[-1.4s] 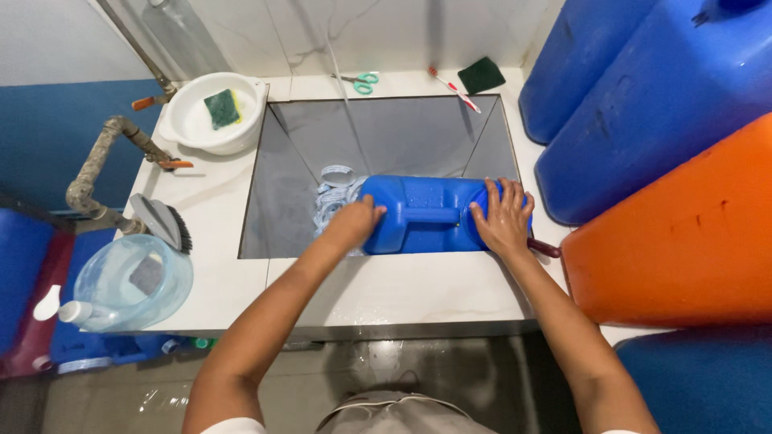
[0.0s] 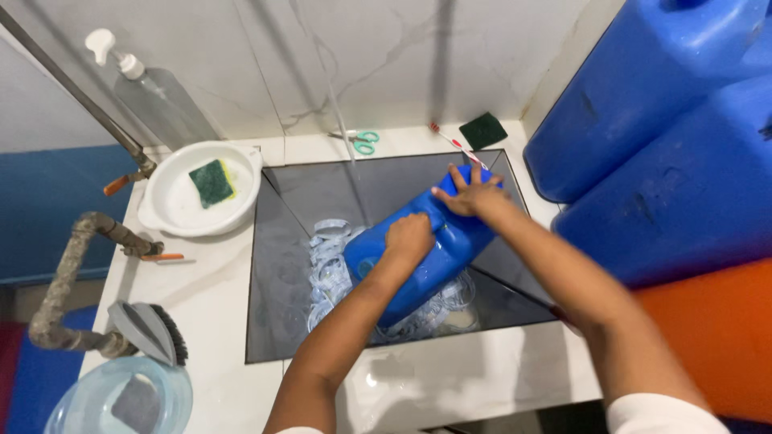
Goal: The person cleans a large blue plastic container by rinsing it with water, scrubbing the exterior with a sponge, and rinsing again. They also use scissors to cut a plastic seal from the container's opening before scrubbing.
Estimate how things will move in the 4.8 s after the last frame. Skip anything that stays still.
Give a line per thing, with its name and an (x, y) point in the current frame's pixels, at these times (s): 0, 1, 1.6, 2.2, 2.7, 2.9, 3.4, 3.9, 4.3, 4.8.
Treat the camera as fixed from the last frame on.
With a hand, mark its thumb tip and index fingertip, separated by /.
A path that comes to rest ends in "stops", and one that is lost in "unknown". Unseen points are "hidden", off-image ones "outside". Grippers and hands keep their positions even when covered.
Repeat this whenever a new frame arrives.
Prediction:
blue plastic water container: (420, 256) (417, 259) (412, 264) (409, 258) (418, 269) (425, 279) (444, 289) stops
large blue screw cap: (468, 189) (465, 207) (455, 209) (451, 198) (501, 185) (532, 208) (517, 278) (571, 284) (614, 328) (631, 337)
translucent round inner lid: hidden hidden hidden hidden (496, 186) (533, 210) (506, 281) (552, 294) (536, 287) (537, 289)
left hand: (429, 235)/(423, 229) (412, 241)/(409, 233) (406, 242)/(404, 236) (411, 244)/(401, 233) (424, 262)/(454, 217) (455, 276)/(472, 229) (513, 300)/(523, 256) (534, 299)/(545, 287) (512, 303)/(524, 303) (506, 303)/(528, 308)
right hand: (431, 196)/(448, 167) (454, 199)/(482, 187) (424, 221)/(439, 189) (415, 223)/(434, 174) (507, 158)/(485, 149) (572, 183)/(527, 168) (528, 246)/(495, 240) (577, 258)/(563, 238) (621, 311)/(611, 276) (642, 324)/(623, 283)

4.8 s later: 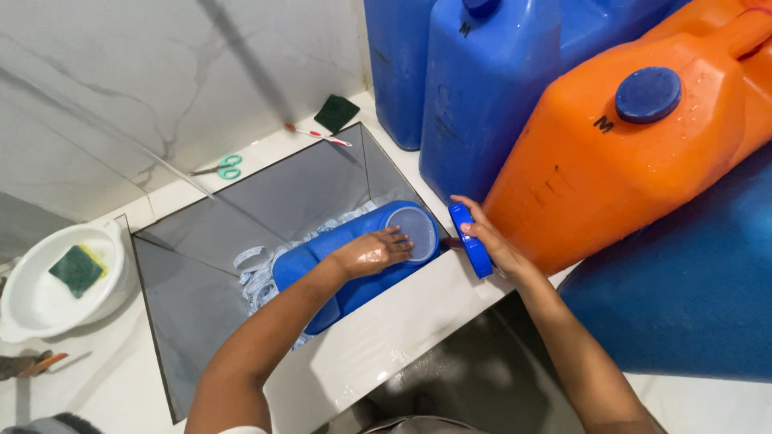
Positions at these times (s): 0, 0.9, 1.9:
large blue screw cap: (470, 239) (452, 241) (436, 281)
left hand: (389, 259)/(409, 254) (394, 265)/(408, 259) (396, 237)/(389, 212)
right hand: (464, 225)/(454, 198) (446, 231)/(433, 204) (412, 309)/(409, 256)

